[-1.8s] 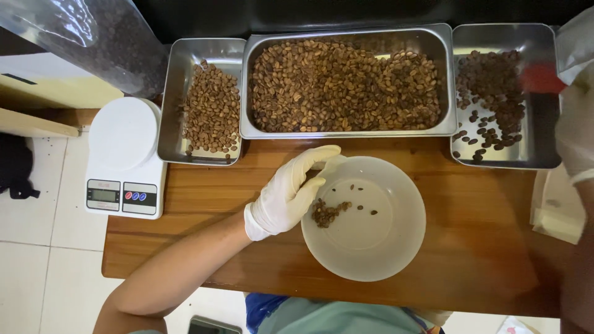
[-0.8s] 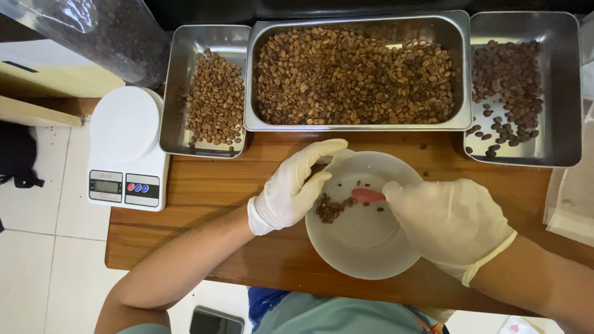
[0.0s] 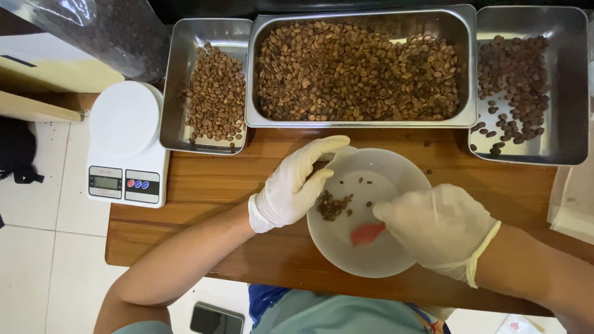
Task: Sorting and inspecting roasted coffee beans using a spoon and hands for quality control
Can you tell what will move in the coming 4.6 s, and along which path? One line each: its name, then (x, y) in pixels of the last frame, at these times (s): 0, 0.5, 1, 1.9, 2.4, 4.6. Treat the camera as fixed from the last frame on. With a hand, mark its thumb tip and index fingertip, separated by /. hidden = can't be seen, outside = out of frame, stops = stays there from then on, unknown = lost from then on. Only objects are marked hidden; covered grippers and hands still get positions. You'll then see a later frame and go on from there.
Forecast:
red plastic spoon: (366, 234) (347, 238) (213, 94) (360, 188) (337, 191) (566, 38)
left hand: (328, 169)/(343, 139) (323, 168)/(342, 138) (325, 168)/(333, 162) (321, 172)/(340, 141) (325, 169)/(342, 143) (330, 165)/(346, 140)
right hand: (410, 222)/(400, 227) (384, 219)/(388, 225) (260, 85)/(250, 105) (401, 184)/(400, 187) (358, 180)/(368, 182) outside/(578, 86)

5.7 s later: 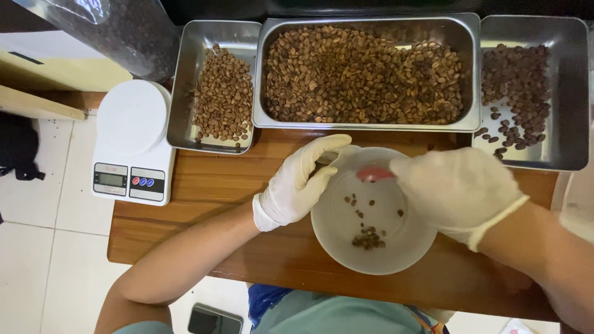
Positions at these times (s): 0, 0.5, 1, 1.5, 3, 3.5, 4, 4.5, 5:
red plastic spoon: (372, 173) (369, 196) (390, 215) (401, 190) (370, 185) (362, 178) (354, 172) (346, 166) (349, 160)
translucent white plastic bowl: (374, 211) (376, 208) (377, 210) (376, 208) (368, 192) stops
left hand: (329, 167)/(344, 140) (330, 168)/(345, 138) (329, 170)/(346, 139) (328, 170)/(345, 138) (324, 154)/(335, 131) (327, 155)/(336, 132) (325, 156)/(335, 134) (322, 156)/(331, 131) (318, 157)/(333, 134)
right hand: (418, 185)/(421, 183) (421, 202)/(417, 203) (453, 214)/(448, 217) (437, 224)/(392, 187) (438, 164)/(454, 182) unknown

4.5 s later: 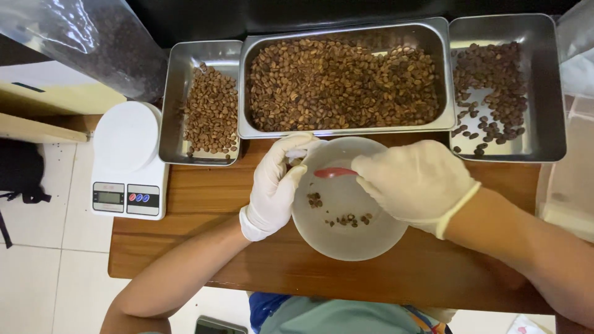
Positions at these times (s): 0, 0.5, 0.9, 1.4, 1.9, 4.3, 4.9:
red plastic spoon: (329, 173) (333, 167) (318, 183) (362, 202) (375, 204) (476, 90) (338, 195)
right hand: (364, 175)/(381, 179) (383, 171)/(384, 180) (367, 180)/(371, 184) (409, 192)/(397, 194) (400, 203)/(417, 200) (504, 102)/(486, 102) (369, 174)/(360, 184)

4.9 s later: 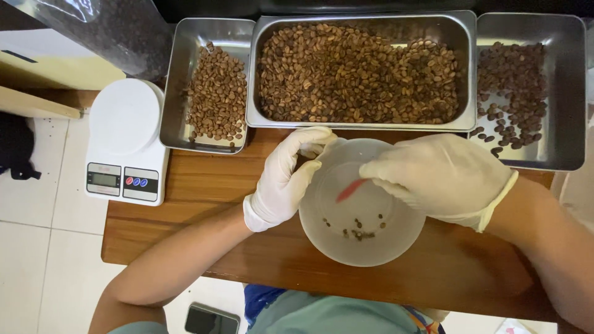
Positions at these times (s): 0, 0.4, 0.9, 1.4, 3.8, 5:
red plastic spoon: (348, 191) (353, 206) (386, 182) (385, 201) hidden (392, 178)
right hand: (383, 172)/(372, 181) (400, 187)/(373, 196) (406, 187)/(422, 189) (405, 210)/(390, 194) unknown

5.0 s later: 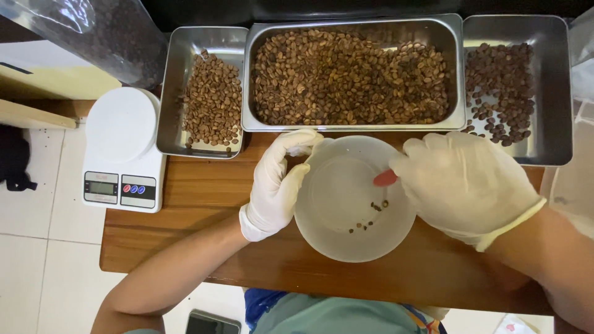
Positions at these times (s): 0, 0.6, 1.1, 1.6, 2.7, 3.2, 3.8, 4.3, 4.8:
red plastic spoon: (385, 178) (368, 212) (369, 217) (322, 225) (530, 37) (350, 217) (386, 193) (363, 188) (332, 220)
translucent white plastic bowl: (355, 199) (350, 194) (351, 197) (353, 207) (364, 206) (350, 201) (344, 202) (330, 192) (327, 190)
left hand: (305, 163)/(316, 141) (299, 163)/(308, 138) (298, 169)/(307, 140) (306, 174)/(315, 147) (324, 177)/(335, 144) (315, 171)/(328, 144) (307, 172)/(319, 146) (297, 173)/(306, 141) (293, 165)/(296, 135)
right hand: (409, 175)/(417, 182) (406, 198)/(389, 201) (393, 208)/(386, 202) (349, 202)/(356, 209) (542, 96)/(518, 72) (391, 201)/(362, 204) (414, 185)/(417, 192) (382, 184)/(372, 191) (359, 206)/(367, 210)

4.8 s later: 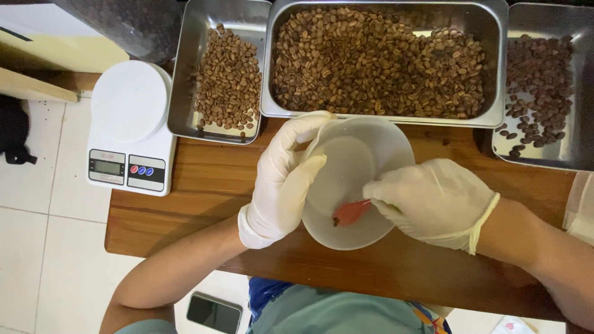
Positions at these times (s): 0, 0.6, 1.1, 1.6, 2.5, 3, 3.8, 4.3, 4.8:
red plastic spoon: (350, 213) (362, 209) hidden hidden (405, 144) (408, 148) (377, 168) (376, 172) (381, 179)
translucent white plastic bowl: (357, 184) (372, 187) (381, 191) (385, 190) (374, 208) (322, 209) (81, 81) (100, 90) (98, 93)
left hand: (323, 155)/(327, 122) (328, 161)/(346, 130) (340, 154)/(355, 126) (337, 157)/(355, 134) (338, 162)/(338, 169) (260, 188)/(280, 153) (62, 136)/(74, 107) (62, 129)/(61, 117) (192, 143)/(139, 109)
right hand: (381, 201)/(388, 206) (400, 188)/(386, 201) unknown

